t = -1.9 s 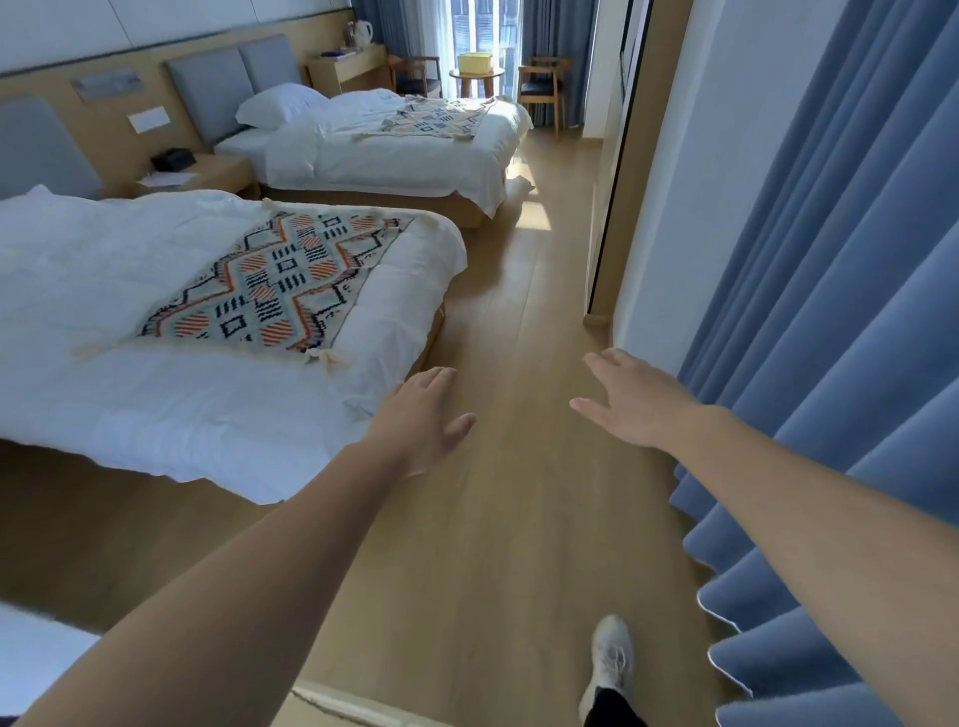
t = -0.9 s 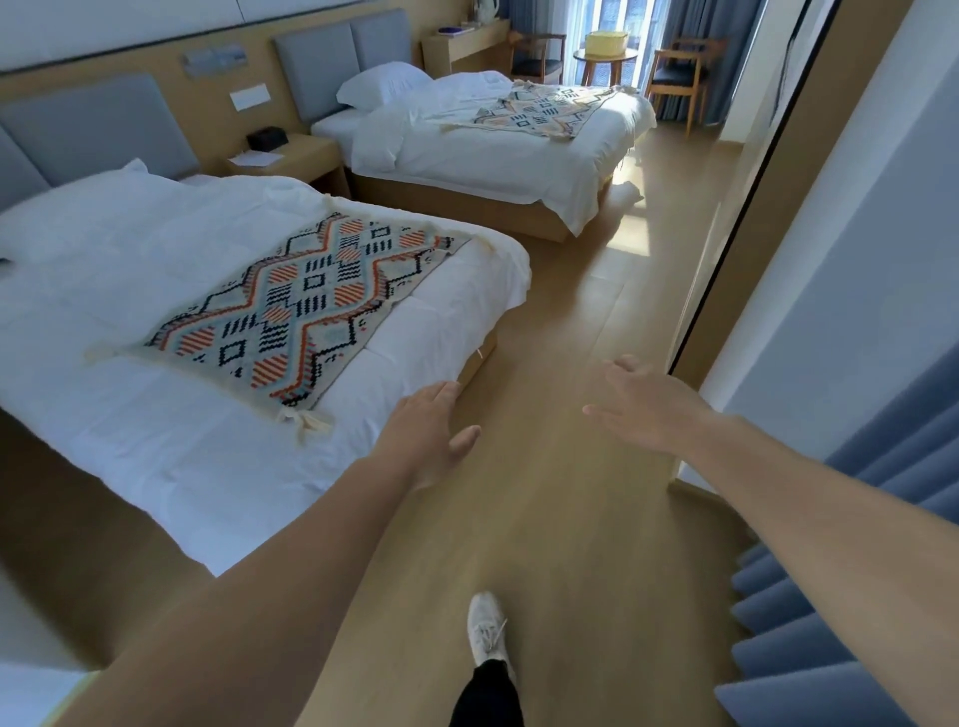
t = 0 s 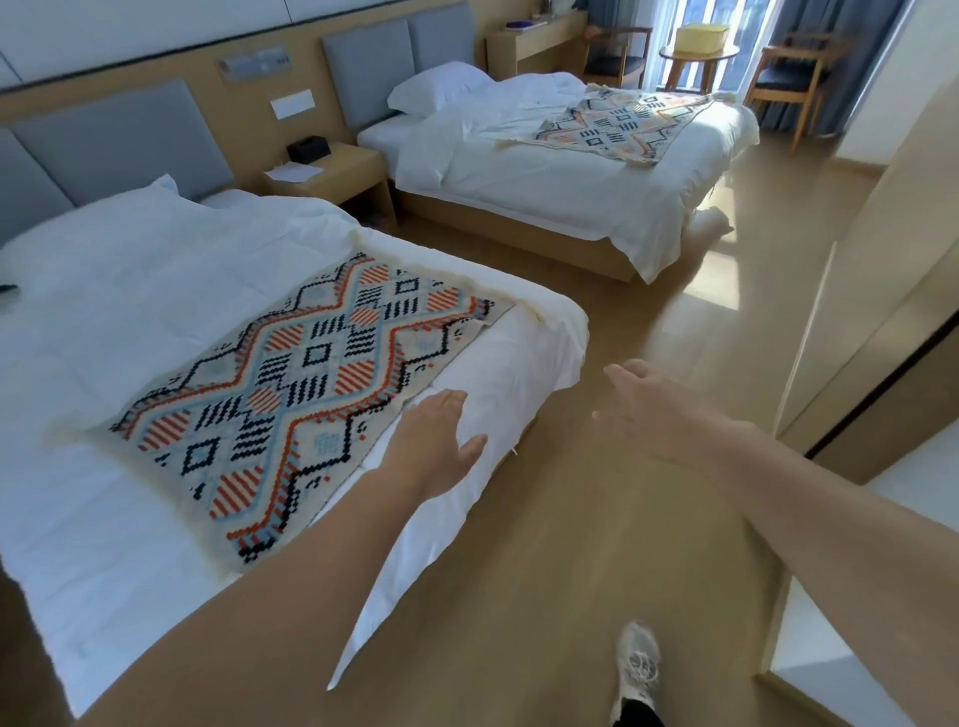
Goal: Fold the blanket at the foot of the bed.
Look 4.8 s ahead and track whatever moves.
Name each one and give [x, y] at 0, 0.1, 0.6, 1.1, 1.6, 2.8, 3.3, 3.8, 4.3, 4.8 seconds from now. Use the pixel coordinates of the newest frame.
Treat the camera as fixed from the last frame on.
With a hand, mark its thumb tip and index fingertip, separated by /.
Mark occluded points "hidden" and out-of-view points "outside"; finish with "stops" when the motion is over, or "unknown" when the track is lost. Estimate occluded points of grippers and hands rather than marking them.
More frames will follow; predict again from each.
patterned woven blanket with tassels: [300, 382] [300, 382] [300, 382] [300, 382] [300, 382] [300, 382] [300, 382] [300, 382] [300, 382] [357, 354]
left hand: [483, 433]/[460, 387] [501, 390]/[476, 352] [516, 299]/[484, 279] [465, 248]/[442, 238] [430, 230]/[412, 225] [455, 292]/[460, 279] [418, 280]/[413, 263] [407, 274]/[389, 271] stops
right hand: [594, 414]/[609, 373] [598, 369]/[608, 331] [589, 261]/[586, 240] [517, 222]/[516, 206] [465, 206]/[463, 197] [439, 269]/[436, 269] [447, 269]/[447, 273] [397, 263]/[387, 259] [373, 257]/[353, 245] [382, 257]/[387, 257]

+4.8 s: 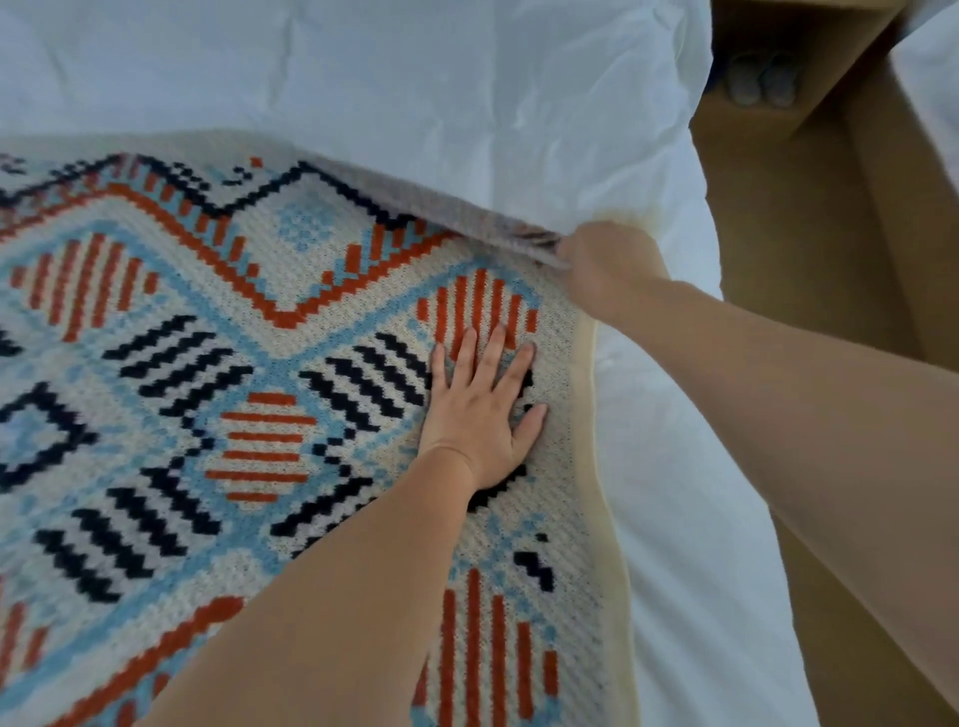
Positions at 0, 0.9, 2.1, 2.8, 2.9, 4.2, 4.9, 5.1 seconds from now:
patterned woven blanket with tassels: [270, 435] [93, 513] [135, 611] [97, 590] [97, 590] [97, 590] [170, 541] [164, 545]
left hand: [545, 398]/[525, 333] [313, 603]/[381, 566] outside outside outside outside outside outside
right hand: [575, 263]/[583, 281] [645, 641]/[621, 632] outside outside outside outside outside outside

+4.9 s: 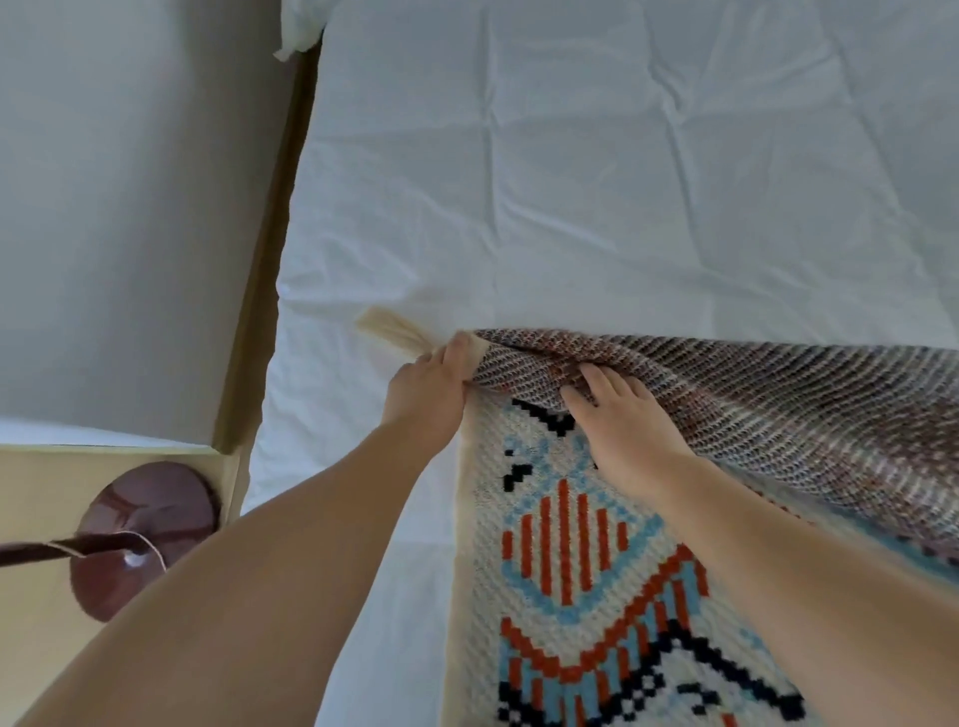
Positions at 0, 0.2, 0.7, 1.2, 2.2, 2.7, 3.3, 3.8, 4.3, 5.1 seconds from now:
patterned woven blanket with tassels: [734, 472] [734, 475] [773, 487] [787, 498] [799, 522] [806, 523] [807, 512] [772, 506] [765, 499] [808, 464]
left hand: [457, 374]/[462, 331] [477, 368]/[466, 336] [476, 474]/[439, 418] [530, 577]/[475, 614] [476, 670]/outside outside outside [513, 585]/[499, 575] [448, 567]/[428, 530] [819, 604]/[852, 544]
right hand: [603, 425]/[562, 369] [603, 419]/[565, 361] [595, 483]/[565, 407] [579, 588]/[566, 492] [529, 698]/[558, 589] [535, 706]/[532, 634] [586, 712]/[590, 635] outside/[568, 676] outside/[508, 694] outside

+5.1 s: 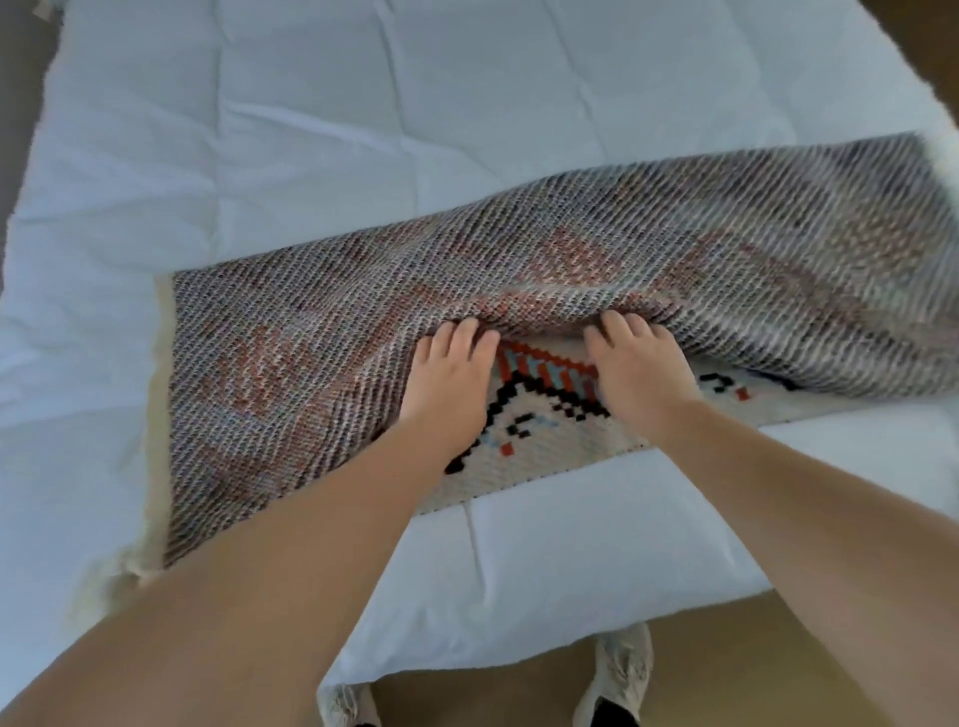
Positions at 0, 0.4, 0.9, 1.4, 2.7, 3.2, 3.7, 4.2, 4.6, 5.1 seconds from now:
patterned woven blanket with tassels: [554, 315] [537, 321] [566, 325] [568, 327] [546, 338] [546, 338] [546, 338] [546, 338] [546, 338] [557, 350]
left hand: [470, 377]/[489, 322] [465, 314]/[474, 295] [514, 417]/[513, 368] [360, 508]/[365, 458] [492, 513]/[480, 438] [673, 427]/[698, 362] [769, 451]/[744, 379] [929, 359]/[892, 311] outside outside
right hand: [608, 370]/[591, 323] [636, 301]/[608, 276] [634, 373]/[613, 321] [590, 429]/[557, 365] [613, 446]/[586, 393] [847, 406]/[830, 345] [953, 401]/[923, 352] outside outside [954, 158]/[932, 113]

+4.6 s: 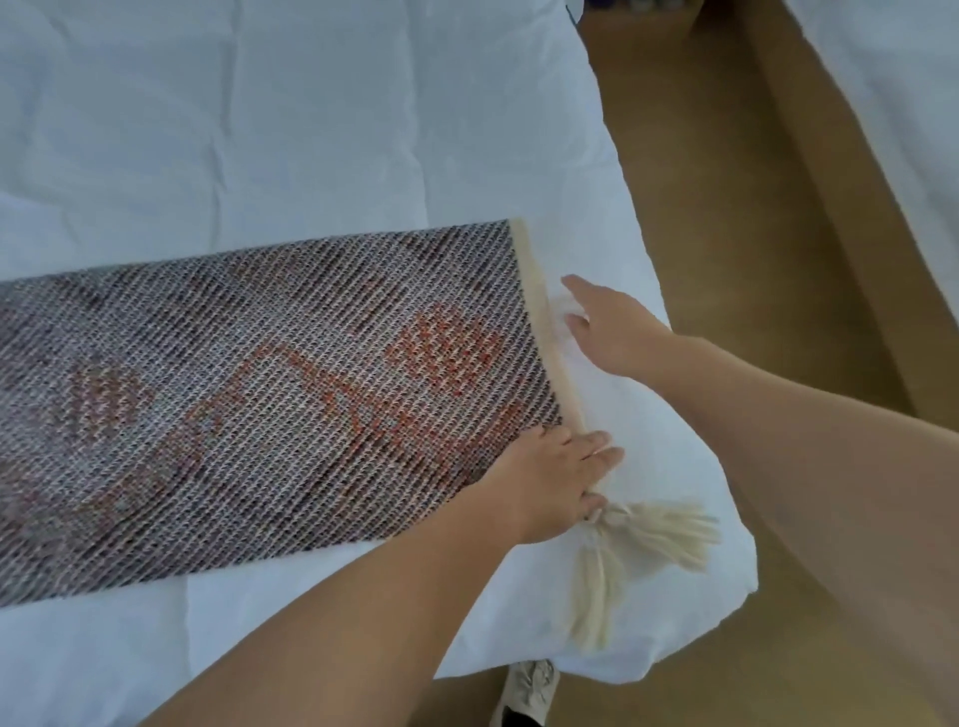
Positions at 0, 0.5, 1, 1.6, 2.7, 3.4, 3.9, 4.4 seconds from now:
patterned woven blanket with tassels: [255, 405] [197, 414] [133, 431] outside outside outside outside outside
left hand: [604, 489]/[614, 442] [528, 473]/[514, 488] [138, 587]/[208, 520] outside outside outside outside outside
right hand: [570, 310]/[566, 271] [505, 257]/[500, 205] [326, 199]/[306, 173] outside outside outside outside outside

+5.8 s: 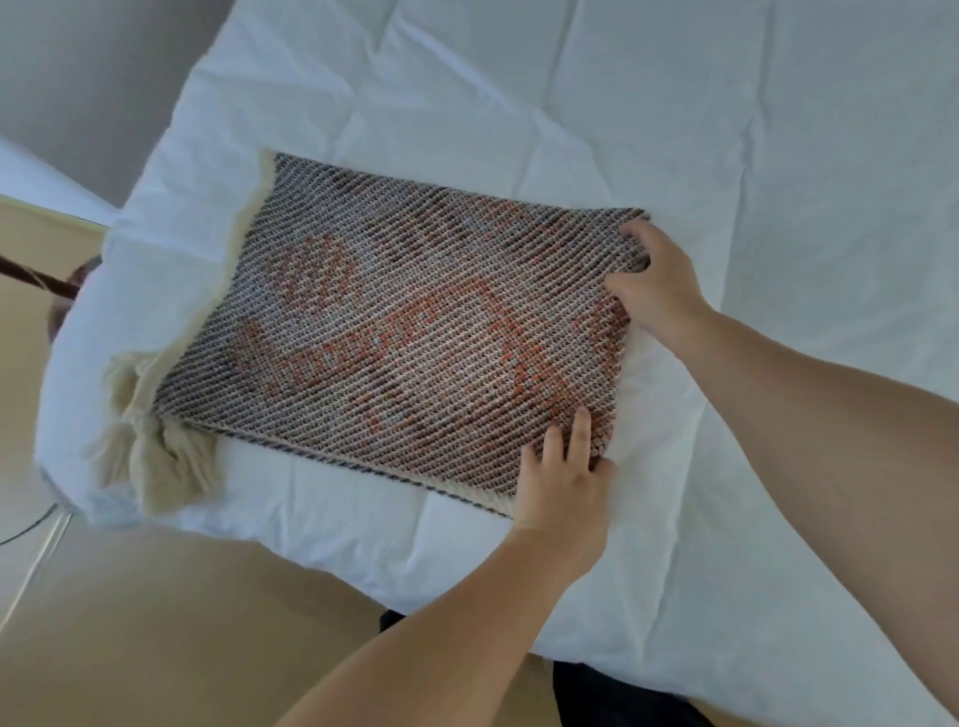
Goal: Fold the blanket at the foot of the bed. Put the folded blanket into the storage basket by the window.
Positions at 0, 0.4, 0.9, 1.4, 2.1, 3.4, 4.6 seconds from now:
patterned woven blanket with tassels: [420, 330] [363, 317] [242, 299] [263, 290] [291, 301] [299, 305] hidden
left hand: [581, 501]/[596, 456] [465, 473]/[479, 450] [203, 412]/[232, 388] [145, 375]/[177, 351] [262, 318]/[251, 273] [238, 280]/[239, 274] unknown
right hand: [612, 280]/[615, 228] [549, 188]/[543, 140] [290, 108]/[300, 55] [227, 150]/[235, 137] [280, 215]/[311, 171] [341, 297]/[392, 292] unknown

